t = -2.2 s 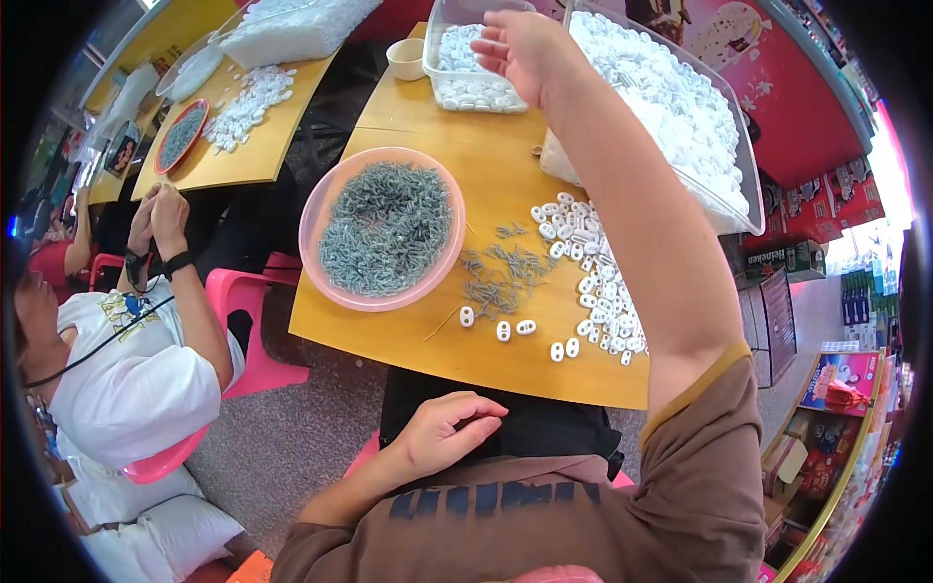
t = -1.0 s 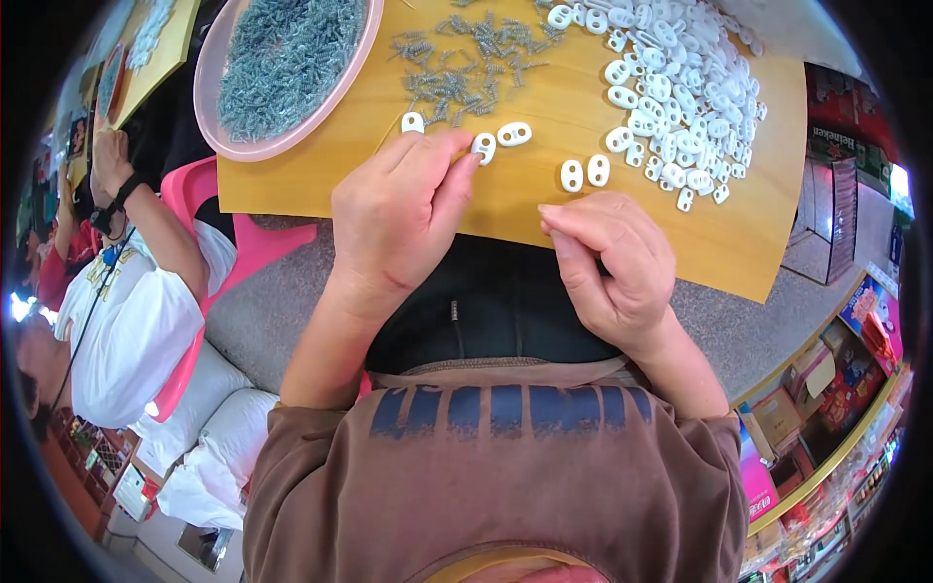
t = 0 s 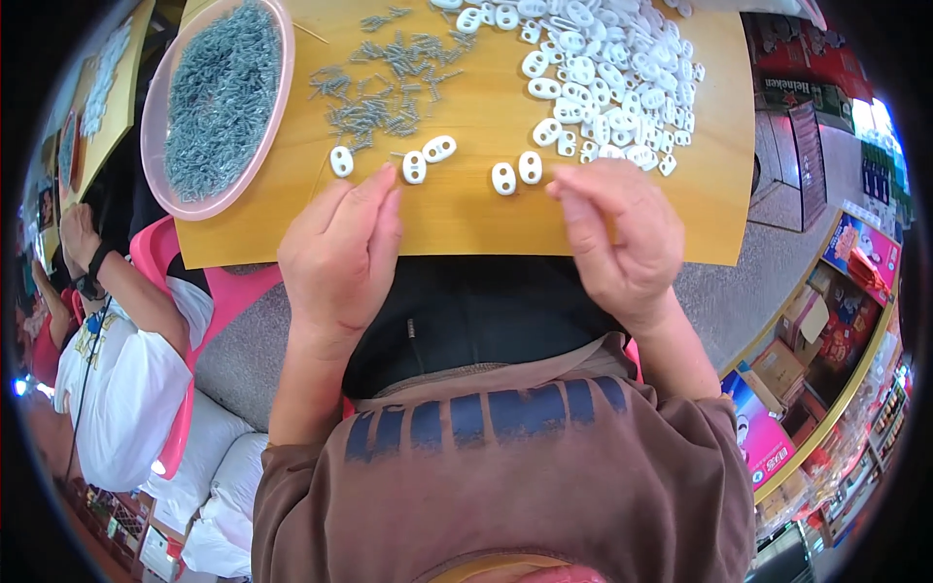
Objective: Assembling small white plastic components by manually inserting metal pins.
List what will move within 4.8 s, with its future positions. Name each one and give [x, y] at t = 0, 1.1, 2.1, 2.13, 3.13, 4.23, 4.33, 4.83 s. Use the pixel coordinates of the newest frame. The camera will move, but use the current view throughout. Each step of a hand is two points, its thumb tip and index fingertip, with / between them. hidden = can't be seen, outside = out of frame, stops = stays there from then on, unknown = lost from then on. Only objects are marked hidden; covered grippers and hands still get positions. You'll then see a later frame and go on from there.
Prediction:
small white two-hole plastic insert: [567, 144] [549, 137] [523, 236] [522, 237] [514, 254] [412, 254] [411, 253] [377, 245]
left hand: [392, 197]/[392, 172] [380, 211]/[380, 192] [368, 241]/[365, 224] [373, 244]/[371, 225] [453, 280]/[457, 263] [406, 275]/[398, 245] [410, 274]/[397, 244] [366, 265]/[359, 240]
right hand: [573, 193]/[567, 177] [564, 174]/[557, 150] [546, 247]/[542, 250] [545, 245]/[542, 249] [531, 257]/[527, 252] [433, 262]/[420, 236] [430, 260]/[416, 236] [423, 255]/[414, 236]

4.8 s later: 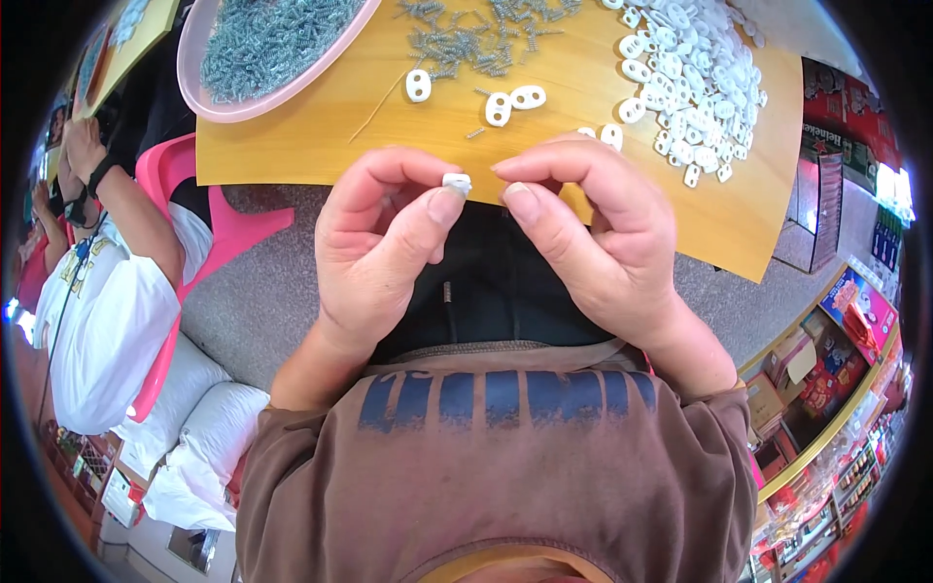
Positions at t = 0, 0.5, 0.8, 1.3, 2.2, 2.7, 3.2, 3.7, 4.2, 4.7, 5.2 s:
small white two-hole plastic insert: [456, 182] [488, 209] [487, 198] [470, 194] [450, 184] [442, 181] [460, 175] [499, 152] [505, 159] [501, 167] [493, 162]
small metal spring pin: [475, 133] [475, 133] [475, 133] [475, 133] hidden hidden [515, 125] [530, 147] [522, 162] [513, 173] [511, 163]
left hand: [447, 199]/[444, 171] [469, 214]/[482, 192] [473, 224]/[470, 173] [449, 202]/[454, 169] [433, 190]/[435, 161] [426, 187]/[428, 158] [440, 179]/[443, 152] [478, 162]/[475, 122] [484, 162]/[483, 127] [484, 174]/[479, 143] [475, 166]/[472, 138]
right hand: [522, 200]/[516, 177] [516, 196]/[498, 192] [515, 200]/[508, 175] [500, 204]/[494, 164] [511, 162]/[510, 149] [512, 130]/[516, 133] [540, 137]/[546, 126] [554, 144]/[564, 115] [555, 145]/[552, 126] [537, 154]/[540, 133] [548, 145]/[524, 123]

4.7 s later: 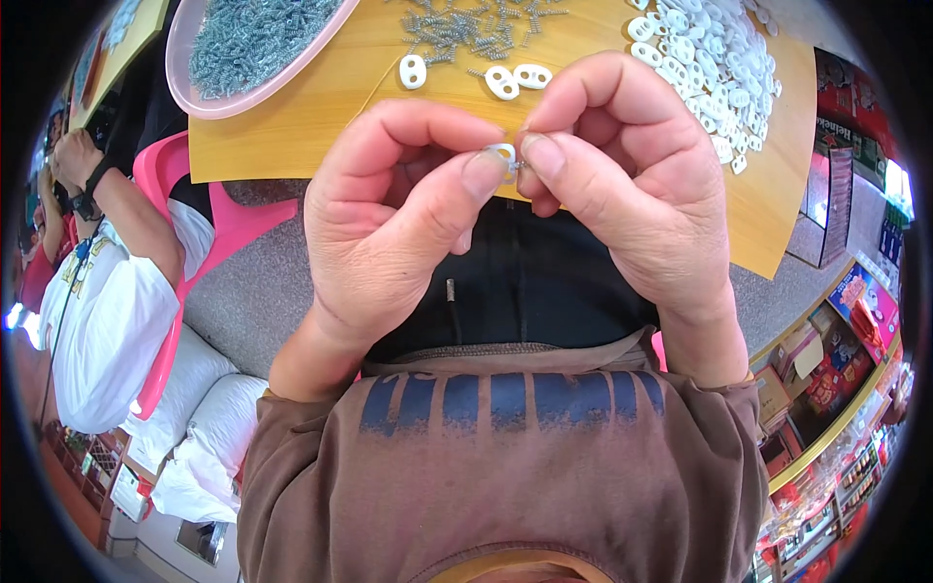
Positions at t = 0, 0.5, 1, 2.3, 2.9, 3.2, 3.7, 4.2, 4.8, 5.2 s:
right hand: [544, 144]/[547, 120] [557, 134]/[529, 109] [556, 156]/[530, 124] [550, 174]/[539, 135] [536, 156]/[527, 155] [568, 135]/[529, 135] [549, 162]/[545, 150] [549, 141]/[522, 146] [565, 148]/[536, 150] [563, 137]/[528, 143]

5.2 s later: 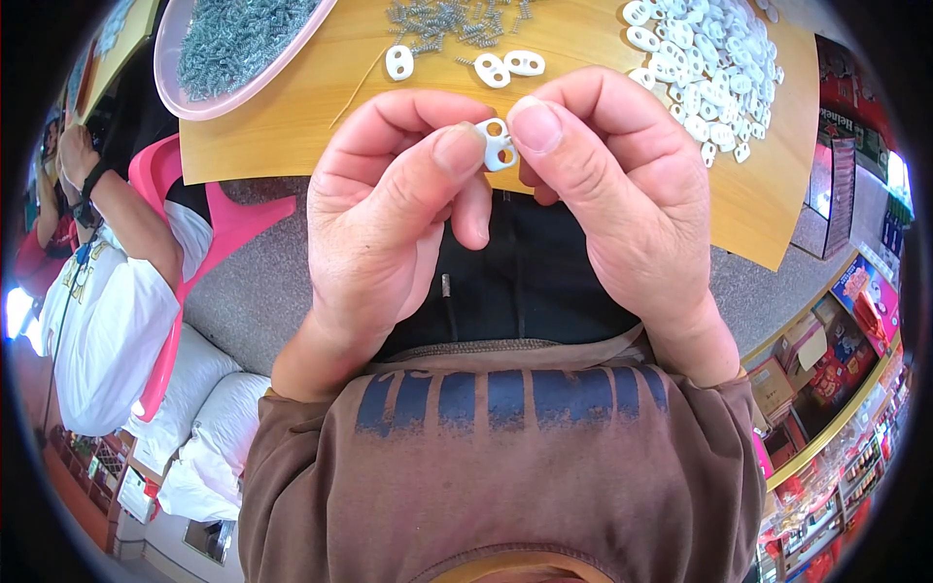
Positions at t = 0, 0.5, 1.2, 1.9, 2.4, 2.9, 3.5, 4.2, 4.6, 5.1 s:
small white two-hole plastic insert: [496, 144] [486, 131] [492, 145] [472, 140] [507, 138] [526, 136] [539, 135] [545, 143] [547, 145] [562, 149]
small metal spring pin: [509, 140] [511, 137] [514, 134] [496, 128] [535, 130] [555, 127] [569, 127] [566, 136] [583, 134] [596, 130]
white oval two-hole plastic housing: [641, 79] [641, 79] [641, 79] [641, 60] [687, 58] [687, 60] [721, 62] [676, 114] [649, 125] [723, 116]
left hand: [455, 144]/[471, 109] [477, 150]/[465, 112] [481, 148]/[484, 113] [457, 145]/[463, 110] [484, 144]/[493, 106] [500, 138]/[506, 100] [516, 135]/[521, 98] [525, 147]/[528, 106] [530, 153]/[531, 107] [538, 172]/[534, 116]
right hand: [551, 120]/[515, 129] [518, 140]/[512, 143] [726, 99]/[722, 86] [637, 99]/[638, 83] [632, 118]/[637, 80] [624, 128]/[617, 93] [662, 112]/[621, 76] [605, 161]/[605, 80] [592, 169]/[582, 96] [633, 165]/[595, 92]

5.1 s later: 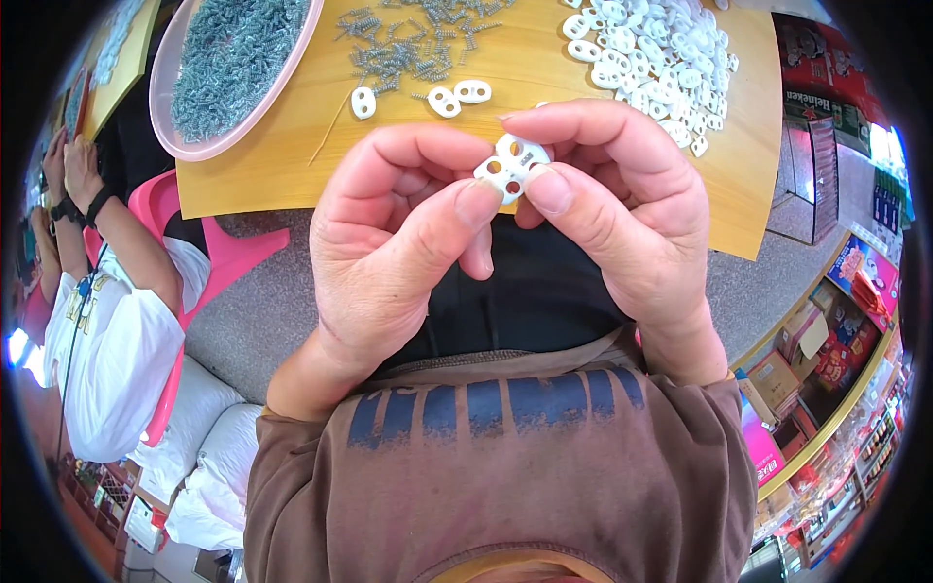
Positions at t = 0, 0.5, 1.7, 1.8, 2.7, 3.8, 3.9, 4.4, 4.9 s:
small white two-hole plastic insert: [499, 178] [501, 195] [508, 217] [514, 223] [504, 215] [488, 277] [488, 280] [476, 281] [494, 266]
small metal spring pin: [525, 157] [520, 173] [521, 190] [515, 191] [506, 185] [491, 252] [489, 257] [476, 253] [488, 243]
white oval two-hole plastic housing: [522, 154] [517, 173] [520, 192] [515, 192] [506, 186] [487, 255] [486, 260] [472, 256] [483, 244]
left hand: [478, 201]/[475, 152] [490, 221]/[466, 159] [501, 248]/[487, 154] [500, 240]/[480, 147] [486, 244]/[475, 162] [459, 289]/[446, 226] [457, 292]/[443, 228] [449, 303]/[431, 226] [470, 272]/[432, 177]
right hand: [555, 184]/[521, 125] [555, 196]/[508, 148] [553, 225]/[525, 156] [540, 256]/[519, 165] [528, 245]/[504, 160] [509, 300]/[471, 223] [507, 306]/[468, 228] [496, 306]/[466, 237] [526, 255]/[490, 218]

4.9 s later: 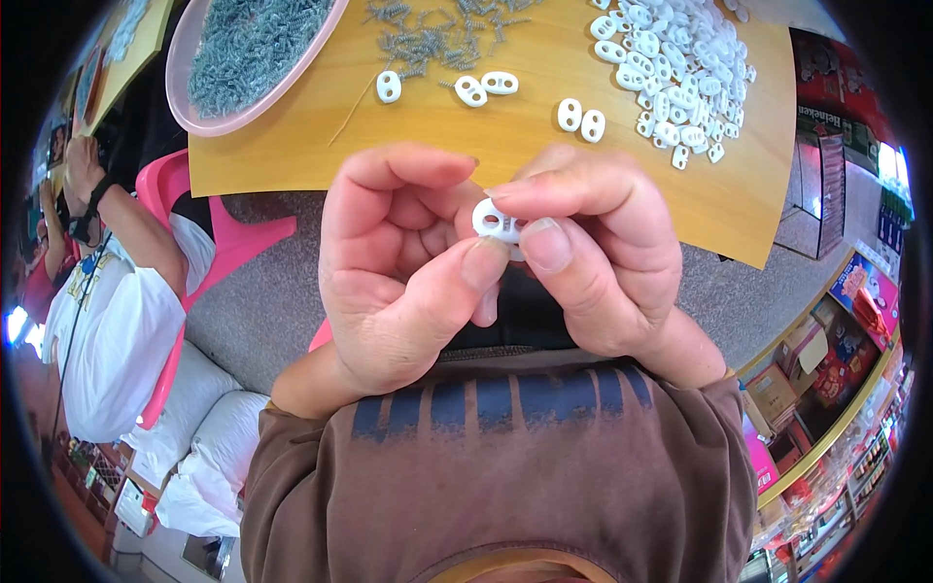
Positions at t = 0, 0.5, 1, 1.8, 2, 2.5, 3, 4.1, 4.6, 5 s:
small white two-hole plastic insert: [510, 248] [512, 235] [500, 221] [504, 215] [493, 205] [459, 183] [472, 193] [493, 231] [488, 227] [494, 238]
small metal spring pin: [506, 224] [505, 203] [503, 193] [507, 185] [501, 178] [476, 160] [483, 162] [497, 198] [493, 194] [492, 207]
white oval two-hole plastic housing: [501, 223] [504, 205] [502, 193] [503, 185] [497, 176] [469, 158] [477, 161] [497, 198] [493, 194] [493, 207]
left hand: [486, 254]/[452, 157] [490, 227]/[468, 148] [455, 215]/[468, 142] [477, 224]/[465, 143] [467, 205]/[450, 138] [459, 203]/[454, 209] [472, 213]/[459, 188] [488, 254]/[468, 154] [479, 254]/[465, 156] [475, 261]/[459, 169]
right hand: [543, 237]/[509, 199] [542, 222]/[506, 180] [523, 249]/[503, 163] [545, 213]/[518, 164] [531, 201]/[510, 164] [503, 182]/[483, 147] [517, 181]/[490, 147] [541, 240]/[506, 174] [527, 254]/[495, 168] [504, 273]/[491, 184]

